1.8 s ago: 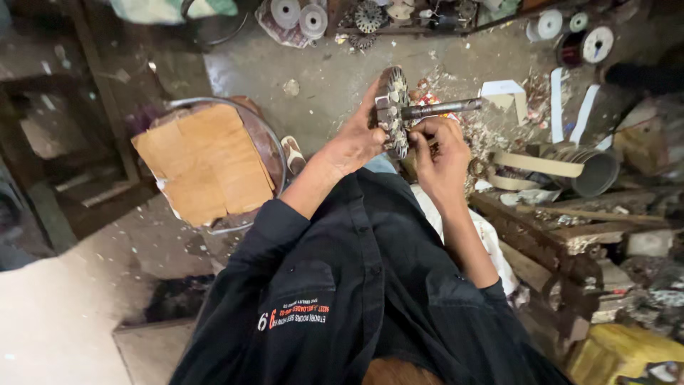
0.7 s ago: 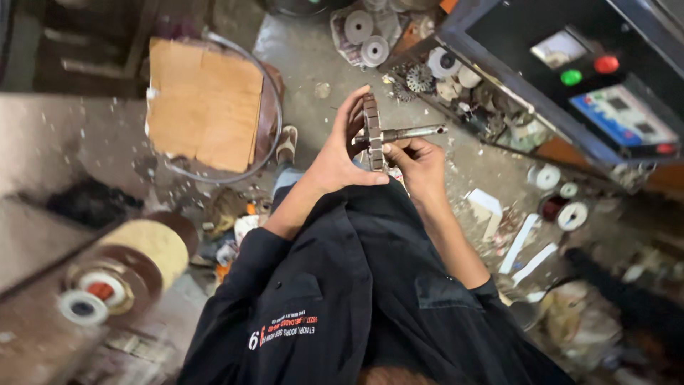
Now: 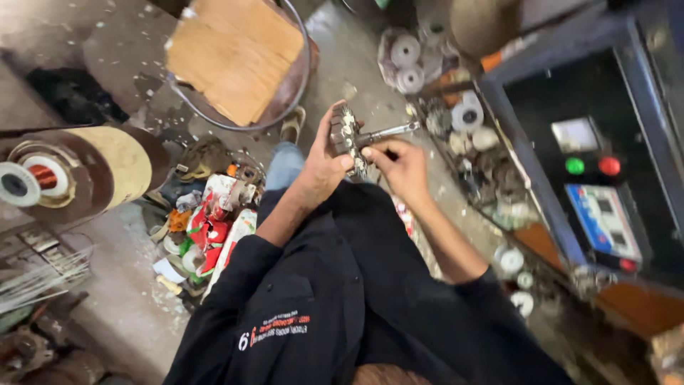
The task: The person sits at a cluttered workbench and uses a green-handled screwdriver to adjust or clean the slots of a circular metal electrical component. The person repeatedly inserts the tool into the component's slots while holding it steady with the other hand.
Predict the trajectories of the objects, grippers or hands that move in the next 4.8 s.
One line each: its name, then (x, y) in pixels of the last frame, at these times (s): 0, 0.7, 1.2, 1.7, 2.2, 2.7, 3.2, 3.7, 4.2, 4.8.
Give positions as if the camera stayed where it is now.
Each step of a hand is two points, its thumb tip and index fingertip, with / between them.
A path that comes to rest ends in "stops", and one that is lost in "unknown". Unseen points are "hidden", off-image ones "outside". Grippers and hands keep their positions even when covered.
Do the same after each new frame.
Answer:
slotted metal stator with shaft and paper scraps: (348, 141) (263, 157) (96, 180) outside outside outside outside outside outside outside
metal-framed chair with cardboard seat: (235, 58) (235, 58) (235, 58) (235, 58) (235, 58) (235, 58) (235, 58) outside (312, 33) (248, 69)
left hand: (351, 161)/(341, 104) (272, 172)/(247, 117) (86, 202)/(89, 156) outside outside outside outside outside outside outside
right hand: (366, 152)/(367, 147) (295, 156)/(285, 151) (152, 202)/(129, 212) (67, 13)/outside outside outside outside outside outside (110, 2)/(114, 2)

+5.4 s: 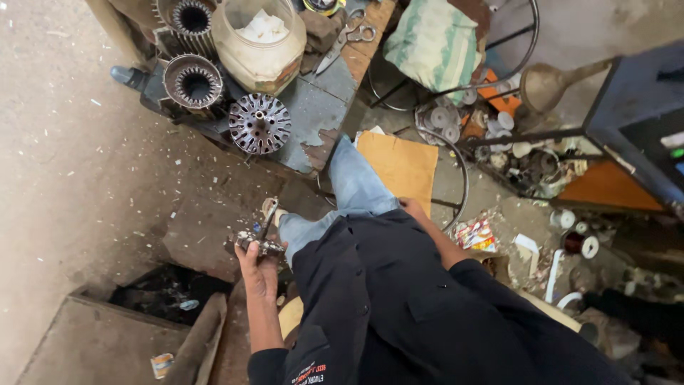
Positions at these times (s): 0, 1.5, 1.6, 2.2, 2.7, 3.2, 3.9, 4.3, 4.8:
slotted metal stator with shaft and paper scraps: (258, 243) (327, 138) (333, 141) (337, 143) stops
metal-framed chair with cardboard seat: (395, 174) (359, 194) stops
left hand: (257, 247)/(244, 232) (327, 139)/(313, 132) (330, 138)/(321, 130) (326, 145)/(313, 142) (324, 151)/(314, 143) (320, 152)/(309, 147) (325, 152)/(321, 140) (322, 150)/(318, 141) (324, 152)/(314, 142)
right hand: (380, 197)/(379, 192) (341, 117)/(334, 112) (341, 118)/(334, 113) (343, 140)/(343, 131) (337, 139)/(340, 135) (341, 147)/(343, 138) (352, 153)/(353, 148) (341, 143)/(343, 134) (335, 146)/(337, 141)

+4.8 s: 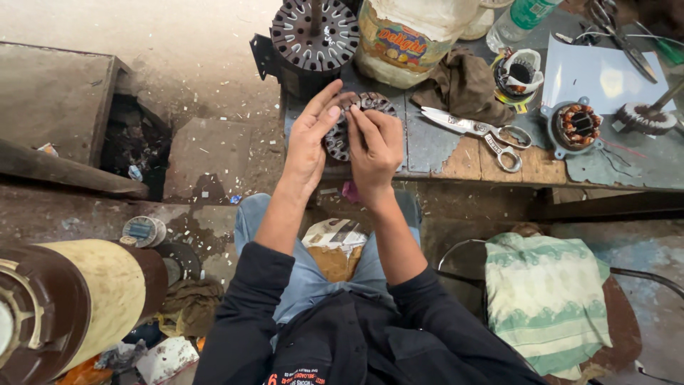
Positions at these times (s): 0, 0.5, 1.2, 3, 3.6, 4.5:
slotted metal stator with shaft and paper scraps: (357, 125) (374, 120) (396, 129) (362, 115) (355, 117) (355, 120)
green-handled screwdriver: (667, 50) hidden hidden hidden (389, 125) (383, 117)
left hand: (334, 110)/(342, 90) (344, 108)/(355, 94) (376, 108)/(378, 99) (329, 100)/(338, 91) (341, 106)/(346, 88) (335, 111)/(335, 92)
right hand: (350, 117)/(355, 107) (347, 144)/(368, 109) (494, 225)/(503, 213) unknown

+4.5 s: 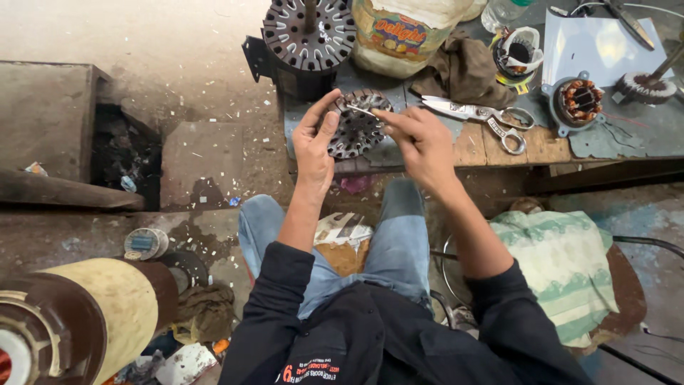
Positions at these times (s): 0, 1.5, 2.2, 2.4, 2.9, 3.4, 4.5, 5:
green-handled screwdriver: (389, 121) (381, 144) (384, 158) (388, 149) (373, 138) (401, 136) (401, 146) (399, 122)
left hand: (336, 116)/(334, 96) (342, 119)/(334, 98) (343, 123)/(340, 101) (342, 121)/(339, 99) (341, 120)/(337, 93) (343, 120)/(341, 94) (344, 114)/(348, 98) (343, 119)/(341, 101)
right hand: (387, 130)/(376, 111) (378, 152)/(372, 128) (386, 171)/(383, 148) (387, 161)/(386, 136) (369, 151)/(367, 124) (407, 150)/(393, 128) (402, 159)/(400, 136) (398, 127)/(385, 110)

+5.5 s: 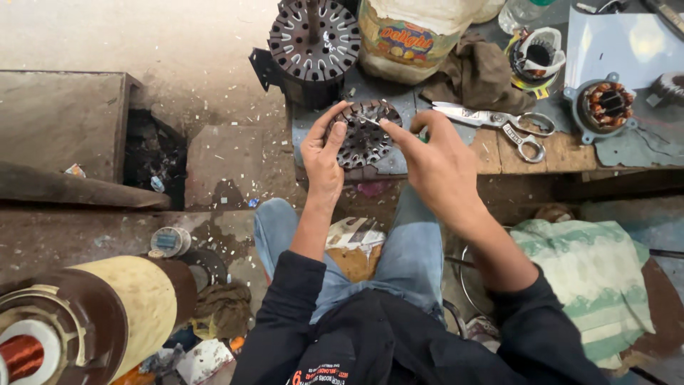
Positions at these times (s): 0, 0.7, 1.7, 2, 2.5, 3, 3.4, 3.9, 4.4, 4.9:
green-handled screwdriver: (406, 133) (400, 135) (415, 137) (416, 136) (421, 141) (426, 142) (392, 145) (398, 158) (390, 163) (377, 165)
right hand: (404, 146)/(385, 122) (387, 133)/(406, 128) (405, 135)/(428, 128) (404, 130)/(426, 127) (418, 146)/(432, 144) (431, 143)/(444, 139) (382, 146)/(397, 145) (388, 156)/(404, 158) (382, 164)/(398, 170) (367, 158)/(377, 165)

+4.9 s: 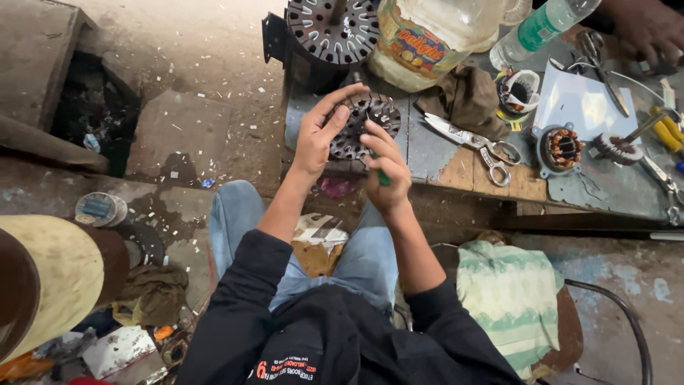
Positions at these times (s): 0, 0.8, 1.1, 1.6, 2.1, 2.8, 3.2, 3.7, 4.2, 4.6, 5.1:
green-handled screwdriver: (377, 160) (392, 166) (415, 159) (418, 148) (409, 152) (399, 155) (392, 159) (396, 149) (409, 161) (375, 162) (390, 165)
left hand: (347, 109)/(359, 90) (342, 102)/(354, 80) (372, 102)/(375, 95) (353, 104)/(360, 97) (351, 108)/(355, 100) (351, 110)/(356, 100) (351, 109)/(356, 98) (350, 110)/(356, 87) (348, 112)/(359, 93) stops
right hand: (367, 152)/(378, 161) (384, 162)/(398, 167) (409, 160)/(425, 163) (417, 152)/(434, 156) (407, 155)/(424, 159) (395, 161)/(414, 165) (384, 159)/(402, 167) (387, 152)/(403, 156) (407, 166)/(423, 171) (365, 156)/(375, 164) (383, 170)/(395, 175)

